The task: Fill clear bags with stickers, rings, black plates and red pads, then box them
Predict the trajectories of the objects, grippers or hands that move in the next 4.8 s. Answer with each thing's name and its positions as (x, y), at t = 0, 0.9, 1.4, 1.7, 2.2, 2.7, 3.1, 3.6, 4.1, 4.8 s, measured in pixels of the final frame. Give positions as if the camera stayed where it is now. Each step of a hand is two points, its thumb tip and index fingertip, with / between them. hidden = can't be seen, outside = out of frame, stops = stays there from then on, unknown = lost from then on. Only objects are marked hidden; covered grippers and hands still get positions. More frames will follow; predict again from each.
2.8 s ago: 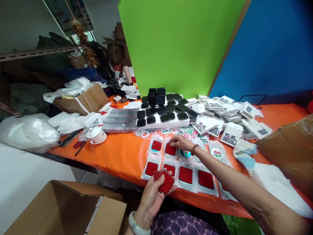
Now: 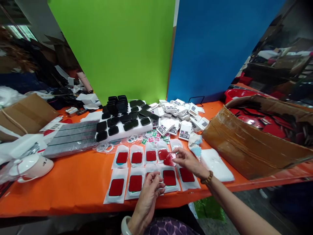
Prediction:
red square pad: (137, 157) (137, 157) (137, 157) (137, 157) (152, 158) (153, 159) stops
red square pad: (151, 156) (151, 156) (151, 156) (151, 156) (163, 153) (164, 153) stops
red square pad: (163, 154) (163, 154) (163, 154) (163, 154) (173, 152) stops
red square pad: (170, 159) (177, 152) (178, 150) (178, 150) (184, 149) (184, 148) (184, 151) stops
clear bag with red pad: (122, 157) (122, 157) (122, 157) (126, 156) (141, 157) (142, 158) stops
clear bag with sticker and ring: (137, 156) (137, 156) (137, 156) (137, 156) (152, 157) stops
clear bag with sticker and ring: (151, 155) (151, 155) (151, 155) (151, 155) (163, 152) (164, 152) stops
clear bag with sticker and ring: (163, 153) (163, 153) (163, 153) (163, 153) (173, 151) stops
clear bag with sticker and ring: (177, 147) (177, 147) (177, 147) (177, 147) (183, 147) (184, 148) (183, 150) stops
clear bag with red pad: (116, 186) (116, 186) (116, 186) (123, 186) (141, 189) stops
clear bag with red pad: (135, 183) (135, 183) (135, 183) (137, 181) (154, 183) (155, 184) (155, 189) stops
clear bag with red pad: (152, 174) (152, 174) (149, 183) (151, 181) (168, 179) stops
clear bag with red pad: (169, 178) (169, 178) (169, 178) (171, 174) (186, 172) (185, 177) stops
clear bag with red pad: (187, 175) (187, 175) (187, 175) (187, 175) (199, 172) (199, 175) stops
white product box: hidden hidden (166, 126) (166, 126) (166, 126) (166, 126) (163, 133) (157, 132) (158, 135) outside
left hand: (160, 175)/(159, 176) (138, 174)/(137, 174) (119, 165)/(116, 156) (132, 166)/(128, 155) (148, 167)/(143, 156) (148, 166)/(144, 156) (147, 167)/(144, 157) (147, 167)/(143, 157) (141, 163)/(137, 152) outside/(144, 228)
right hand: (172, 161)/(172, 156) (177, 153)/(176, 147) (141, 198)/(140, 172) (145, 191)/(145, 175) (163, 186)/(158, 171) (167, 147)/(165, 146) (152, 136)/(150, 137) (158, 138)/(156, 130) (164, 135)/(160, 132) (132, 219)/(138, 209)

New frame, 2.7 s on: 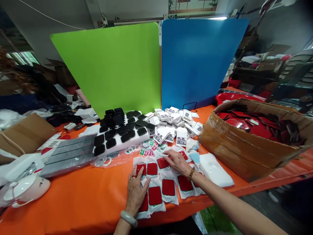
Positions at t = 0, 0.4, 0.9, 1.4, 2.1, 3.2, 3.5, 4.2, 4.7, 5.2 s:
clear bag with red pad: (144, 203) (143, 203) (143, 203) (143, 203) (143, 203) (143, 203) (138, 205) (136, 199) (136, 215) (144, 223)
white product box: (161, 135) (160, 141) (155, 141) (154, 144) outside outside outside outside outside outside
left hand: (147, 177)/(144, 167) (146, 178)/(143, 168) (146, 178)/(143, 168) (140, 175)/(135, 164) outside outside/(136, 231) outside/(134, 230) outside outside outside
right hand: (165, 156)/(163, 154) (150, 145)/(148, 146) (156, 147)/(153, 139) (160, 144)/(156, 141) outside/(137, 225) (141, 187)/(142, 190) (133, 189)/(137, 193) (133, 192)/(128, 186) (133, 210)/(122, 203) (142, 222)/(134, 216)

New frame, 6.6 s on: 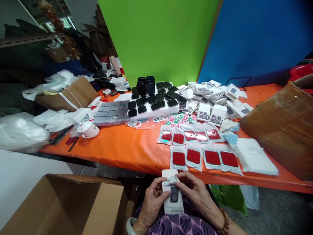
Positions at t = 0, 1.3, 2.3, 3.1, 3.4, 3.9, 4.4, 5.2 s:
white product box: (173, 195) (173, 197) (166, 172) (115, 142) (112, 146) stops
white product box: (204, 112) (204, 112) (204, 112) (203, 109) (197, 109) (156, 167) (161, 175) (162, 179)
left hand: (170, 192)/(167, 181) (168, 182)/(167, 183) (171, 174)/(161, 158) (118, 141)/(112, 137) (136, 140)/(128, 134) (159, 163)/(160, 163) (164, 173)/(164, 168) (167, 177)/(168, 175)
right hand: (176, 183)/(175, 181) (172, 180)/(175, 184) (168, 166)/(168, 164) (195, 114)/(205, 111) (192, 116)/(198, 109) (172, 154)/(171, 155) (179, 146)/(180, 150) (173, 148)/(170, 144)

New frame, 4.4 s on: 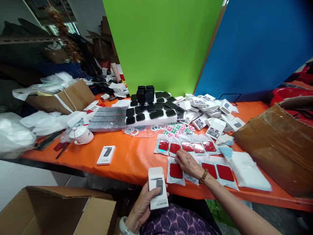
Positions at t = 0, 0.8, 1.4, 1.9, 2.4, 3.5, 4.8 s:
clear bag with red pad: (176, 171) (173, 167) (169, 179) (170, 192) hidden hidden hidden
white product box: (158, 189) (160, 194) (172, 207) (173, 214) (175, 213) (174, 215) (173, 217)
left hand: (162, 187)/(161, 180) (165, 191)/(165, 189) (176, 211)/(181, 201) (178, 222)/(182, 205) (183, 226)/(184, 208) (167, 193)/(165, 186) (170, 204)/(168, 205)
right hand: (177, 157)/(178, 161) (172, 160)/(169, 155) (168, 173)/(165, 168) (172, 193)/(168, 190) (176, 200)/(173, 205) (175, 196)/(176, 187) (175, 204)/(172, 204)

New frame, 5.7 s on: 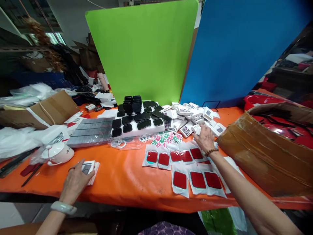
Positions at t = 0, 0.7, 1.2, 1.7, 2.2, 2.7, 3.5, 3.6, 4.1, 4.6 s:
clear bag with red pad: (152, 157) (152, 157) (152, 157) (150, 159) (143, 176) (145, 184) (157, 204) (158, 206) (164, 216) (162, 213)
white product box: (88, 169) (85, 176) stops
white product box: (199, 131) (180, 145) (141, 204) (124, 220) (123, 220) (125, 223) outside outside outside outside
left hand: (92, 168)/(83, 160) (131, 171)/(126, 166) (146, 205)/(147, 196) (133, 215)/(133, 206) (129, 205)/(134, 206) (130, 207)/(136, 209) outside outside outside outside
right hand: (193, 133)/(200, 127) (177, 144)/(180, 130) (155, 168)/(153, 159) (149, 151)/(150, 153) (138, 163)/(140, 162) (144, 179)/(140, 172) (158, 199)/(145, 194) (158, 202)/(146, 197) (164, 213)/(151, 207) (161, 208)/(149, 204)

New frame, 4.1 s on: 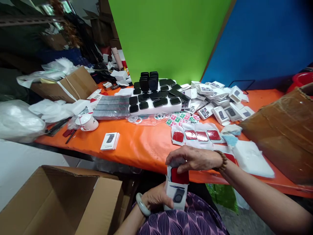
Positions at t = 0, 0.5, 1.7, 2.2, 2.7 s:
clear bag with red pad: (179, 174) (176, 173) (173, 175) (172, 175) (171, 179)
left hand: (175, 209)/(186, 194) (177, 210)/(185, 194) (176, 208)/(184, 190) (175, 192)/(170, 175) (175, 194)/(165, 172)
right hand: (179, 172)/(168, 167) (176, 169)/(165, 165) (176, 176)/(173, 171) (181, 180)/(174, 174) (176, 183)/(175, 179)

